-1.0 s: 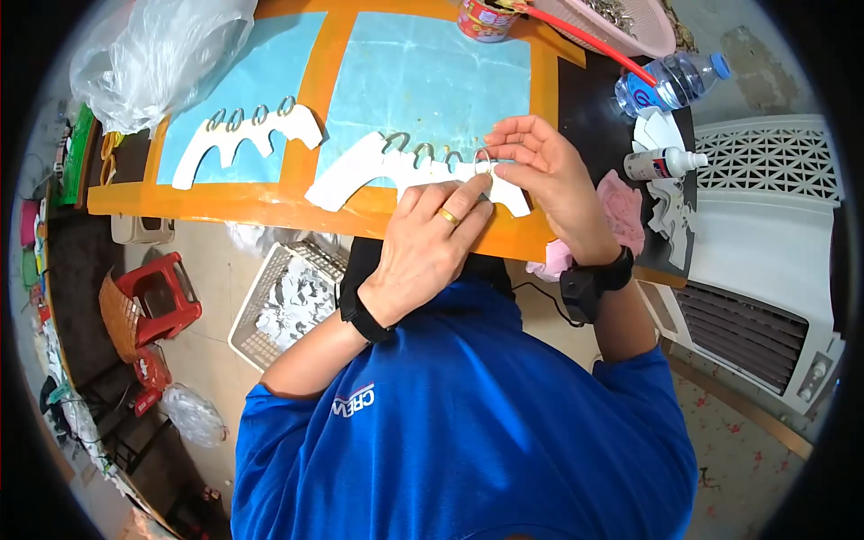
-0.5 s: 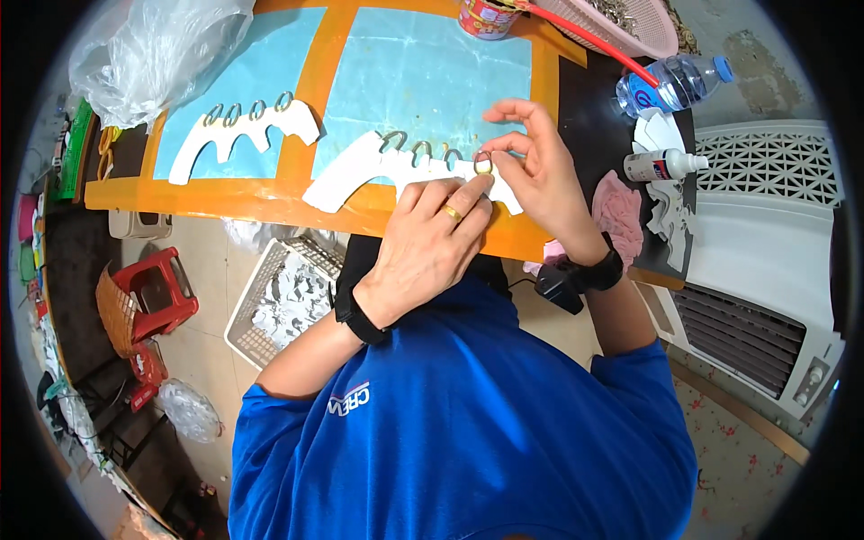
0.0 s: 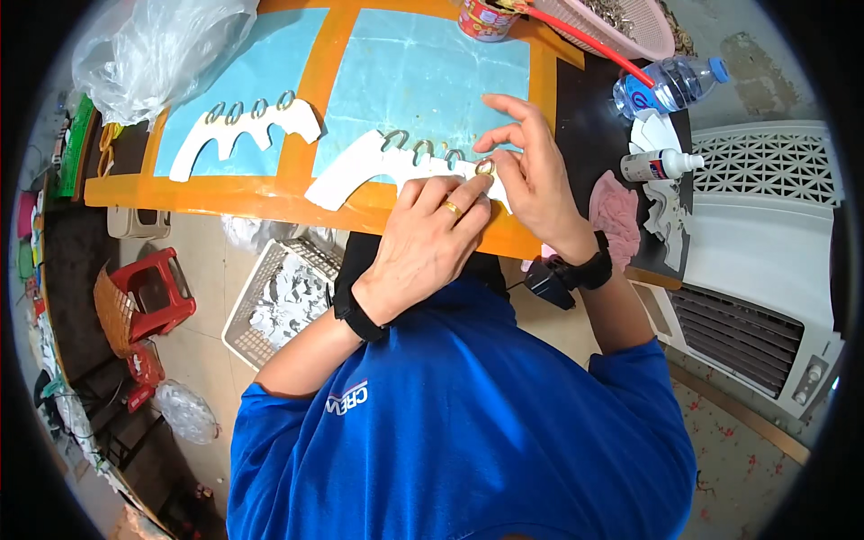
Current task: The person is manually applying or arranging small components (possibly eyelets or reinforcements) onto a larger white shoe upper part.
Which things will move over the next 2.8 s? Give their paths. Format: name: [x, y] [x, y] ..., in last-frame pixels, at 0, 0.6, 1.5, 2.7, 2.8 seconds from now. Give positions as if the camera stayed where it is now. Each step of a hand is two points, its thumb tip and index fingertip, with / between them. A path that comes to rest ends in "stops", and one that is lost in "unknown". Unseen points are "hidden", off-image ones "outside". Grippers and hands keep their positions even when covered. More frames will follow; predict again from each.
right hand: [500, 153]/[490, 103] [500, 151]/[490, 127] [482, 157]/[467, 130] [497, 178]/[501, 156] [496, 178]/[500, 156]

